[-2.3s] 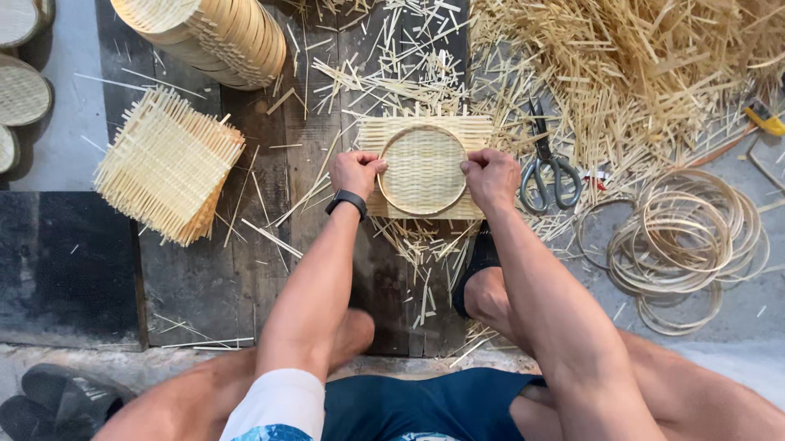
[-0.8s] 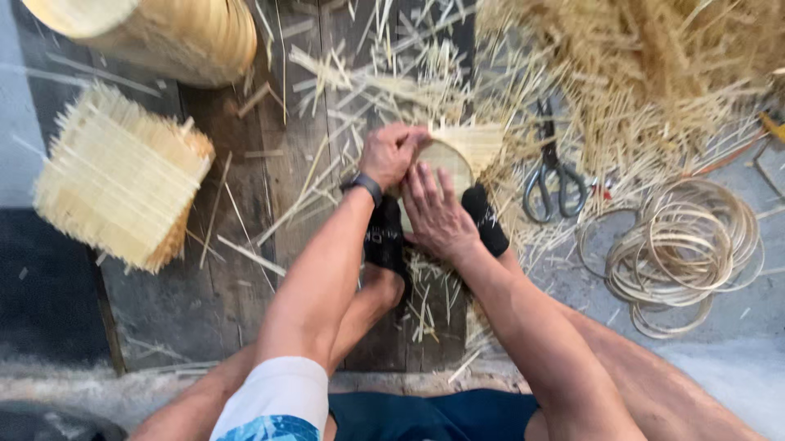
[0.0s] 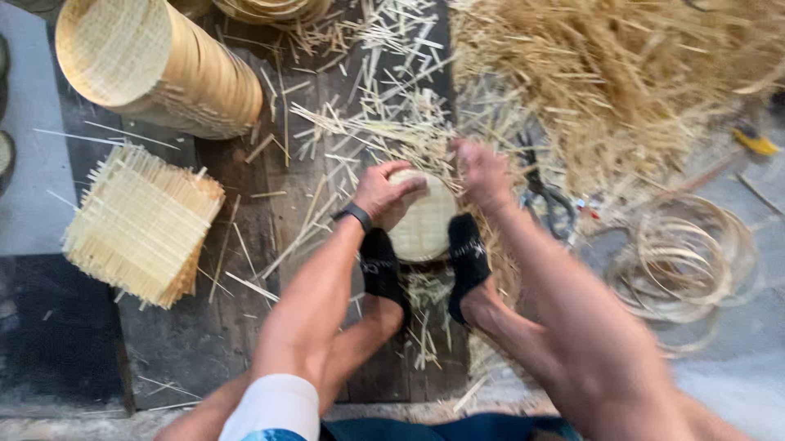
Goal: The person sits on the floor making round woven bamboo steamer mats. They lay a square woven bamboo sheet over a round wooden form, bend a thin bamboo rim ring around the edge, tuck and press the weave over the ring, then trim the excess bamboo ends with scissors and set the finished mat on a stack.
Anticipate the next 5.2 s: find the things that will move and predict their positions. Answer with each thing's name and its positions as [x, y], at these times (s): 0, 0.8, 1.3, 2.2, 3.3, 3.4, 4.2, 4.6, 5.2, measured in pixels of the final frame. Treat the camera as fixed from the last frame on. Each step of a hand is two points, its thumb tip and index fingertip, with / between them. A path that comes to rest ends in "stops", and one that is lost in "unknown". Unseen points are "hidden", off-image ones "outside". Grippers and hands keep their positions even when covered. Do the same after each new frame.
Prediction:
large metal scissors: [540, 190] [521, 193] [524, 230] [492, 219] [482, 211] [490, 210] [490, 207] [479, 212] [476, 204]
round dark wooden form: hidden [411, 216] [421, 215] [427, 216] [423, 227] [422, 229] [420, 223] stops
left hand: [418, 174]/[411, 170] [434, 237]/[388, 191] [437, 242]/[408, 189] [452, 237]/[424, 194] [416, 257]/[432, 208] [411, 259]/[435, 213] [421, 252]/[411, 197] [416, 254]/[415, 197] [431, 245]/[393, 195]
right hand: [459, 147]/[453, 149] [518, 225]/[539, 207] [504, 242]/[510, 251] [503, 230]/[522, 222] [498, 215]/[508, 202] [502, 214]/[514, 201] [500, 209]/[516, 200] [485, 228]/[515, 204] [486, 218]/[509, 200]

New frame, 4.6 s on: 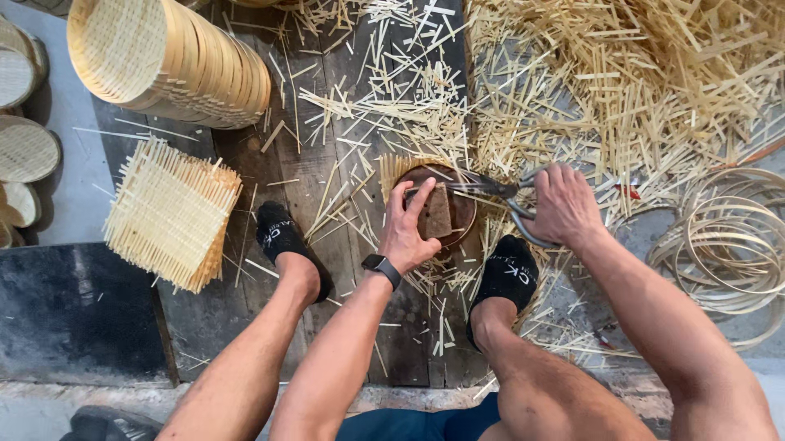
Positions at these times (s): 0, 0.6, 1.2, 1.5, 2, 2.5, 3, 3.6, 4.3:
large metal scissors: [505, 192] [503, 184] [493, 184] [495, 190] [547, 169] [565, 157] stops
round dark wooden form: [435, 208] [432, 205] [438, 211] [440, 215] [439, 219] [446, 228] [446, 225] [439, 222] [456, 220]
woven bamboo sheet: [429, 202] [431, 200] [437, 209] [438, 215] [438, 219] [449, 224] [448, 223] [444, 225] [447, 205]
thin bamboo rim ring: hidden hidden hidden hidden hidden [447, 223] [445, 222] [436, 223] [438, 202]
left hand: [435, 240]/[431, 179] [451, 229]/[408, 177] [428, 242]/[440, 183] [427, 242]/[456, 193] [429, 247]/[456, 202] [420, 170]/[425, 180] [416, 180]/[411, 180] [400, 221]/[402, 219] [420, 234]/[412, 219]
right hand: [511, 210]/[546, 183] [514, 199]/[540, 178] [517, 192]/[531, 177] [512, 196]/[534, 177] [551, 183]/[574, 181] [476, 209]/[479, 201] [476, 214]/[482, 212] [478, 225]/[476, 226] [478, 224]/[476, 213]

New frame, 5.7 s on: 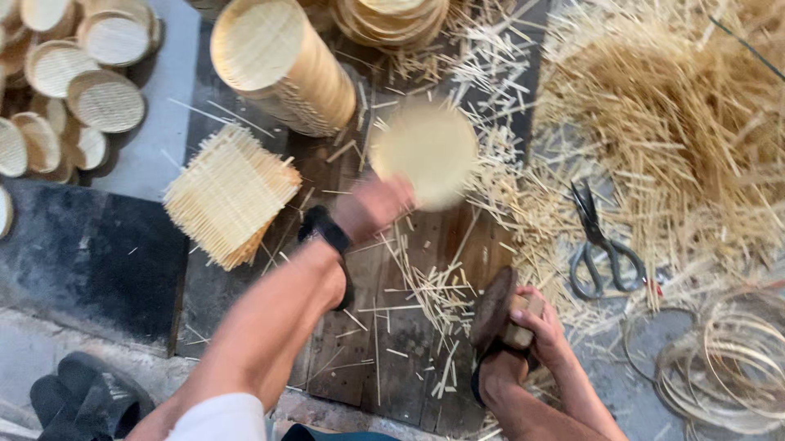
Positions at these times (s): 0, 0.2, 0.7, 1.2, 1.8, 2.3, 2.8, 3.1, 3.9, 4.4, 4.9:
round dark wooden form: [503, 316] [505, 310] [508, 308] [480, 268] [473, 244] [467, 247] hidden hidden hidden hidden hidden
woven bamboo sheet: [424, 154] [266, 26] [254, 30] [252, 47] stops
woven bamboo sheet: [229, 192] [229, 192] [229, 192] [229, 192] [229, 181] [382, 196] [467, 256] [457, 257] [480, 264] stops
thin bamboo rim ring: [424, 154] [271, 28] [261, 33] [261, 30] hidden hidden hidden hidden hidden hidden hidden
thin bamboo rim ring: hidden hidden hidden hidden hidden hidden hidden hidden [701, 323] [546, 293] [507, 279]
left hand: [392, 203]/[404, 196] [289, 86]/[301, 83] [281, 79]/[287, 76] [454, 233]/[454, 232] [264, 207]/[256, 195] [391, 236]/[396, 227] [423, 251]/[406, 228] [413, 252]/[410, 240] [436, 238]/[425, 214] [474, 221]/[499, 241] [455, 203]/[443, 232]
right hand: [517, 315]/[516, 293] [521, 312]/[519, 290] [526, 309]/[521, 289] [516, 265]/[497, 244] [512, 272]/[502, 278] [537, 266]/[514, 264] [506, 265]/[509, 253] [499, 273]/[509, 266] [694, 374]/[697, 371] [632, 255]/[602, 255] [589, 224]/[580, 261]

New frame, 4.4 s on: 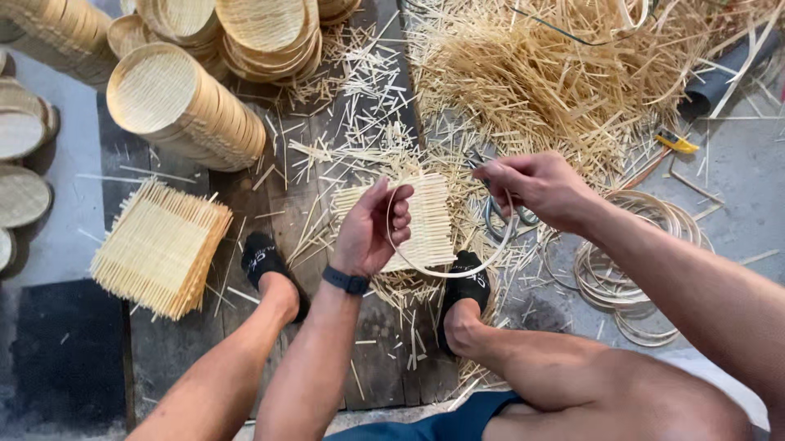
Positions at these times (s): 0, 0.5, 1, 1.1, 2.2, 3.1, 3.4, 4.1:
woven bamboo sheet: [405, 222] [405, 222] [405, 222] [405, 222] [405, 222] [394, 213] [403, 200] [396, 224]
thin bamboo rim ring: [449, 220] [418, 221] [399, 215] [402, 226] [399, 225] [399, 224] [408, 224] [402, 239]
left hand: [379, 183]/[403, 194] [360, 175]/[358, 200] [343, 192]/[351, 199] [353, 207]/[352, 207] [364, 228]/[357, 224] [373, 205]/[369, 195] [393, 192]/[394, 187] [388, 197]/[388, 207]
right hand: [492, 168]/[478, 180] [457, 156]/[463, 186] [437, 194]/[439, 185] [438, 201]/[441, 195] [431, 210]/[436, 201] [409, 232]/[409, 201] [382, 274]/[380, 227] [400, 197]/[405, 203]

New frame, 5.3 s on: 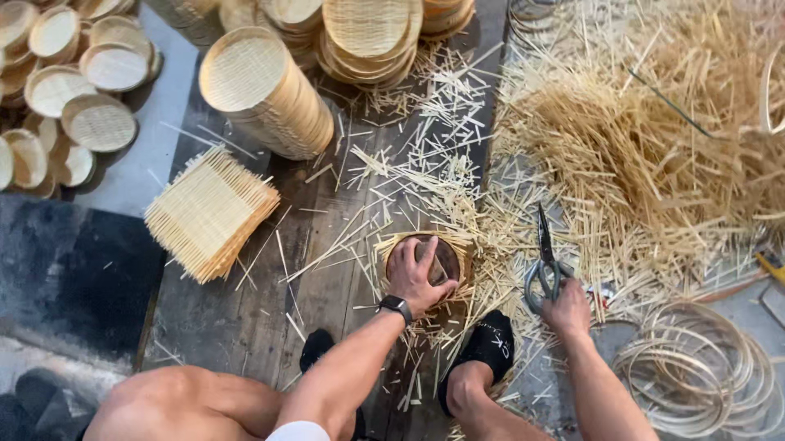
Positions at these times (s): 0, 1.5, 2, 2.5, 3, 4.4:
large metal scissors: [546, 263] [499, 277] [501, 275] [512, 283] [511, 282] [491, 272]
round dark wooden form: [424, 263] [444, 278] [446, 278] [443, 279] stops
woven bamboo sheet: [424, 258] [440, 275] stops
left hand: [456, 284]/[436, 235] [430, 303]/[459, 265] [452, 305]/[446, 251] [430, 308]/[457, 263] [444, 298]/[428, 243] [445, 303]/[438, 247]
right hand: [543, 297]/[564, 281] [512, 293]/[533, 280] [519, 290]/[535, 282] [519, 289]/[537, 281] [513, 291]/[533, 281] [501, 285]/[523, 277]

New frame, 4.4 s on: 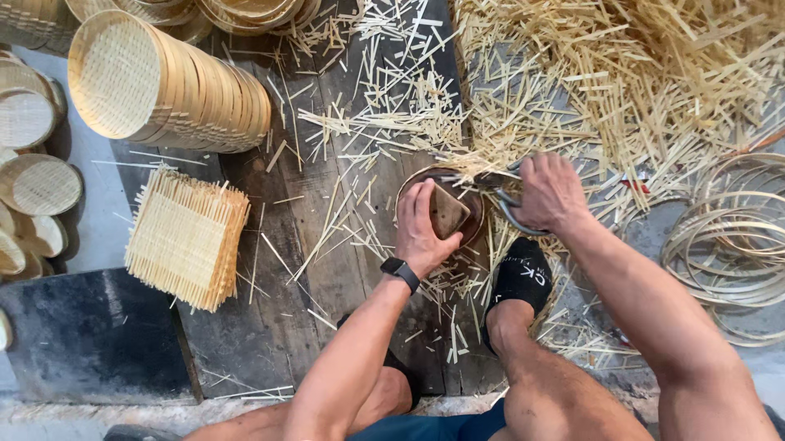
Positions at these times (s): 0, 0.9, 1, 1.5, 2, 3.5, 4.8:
large metal scissors: [500, 185] [575, 160] [576, 161] [575, 153] stops
round dark wooden form: [442, 209] [439, 214] [440, 215] [460, 227] [455, 222] [514, 212] [424, 204]
woven bamboo sheet: [442, 207] [439, 215] [439, 216] [458, 225] [455, 221] outside outside
woven bamboo sheet: [184, 238] [184, 238] [184, 238] [184, 238] [184, 238] [184, 238] [179, 220]
thin bamboo rim ring: hidden hidden hidden [458, 224] [455, 221] outside outside
left hand: [458, 236]/[430, 178] [432, 203]/[413, 173] [413, 174]/[405, 176] [449, 180]/[441, 178] [420, 216]/[417, 210] [212, 29]/[257, 30] [233, 233]/[215, 224]
right hand: [516, 193]/[539, 175] [565, 190]/[608, 170] [560, 204]/[598, 181] [486, 209]/[493, 207] [489, 226]/[487, 229] [550, 205]/[520, 204] [472, 211]/[466, 205]

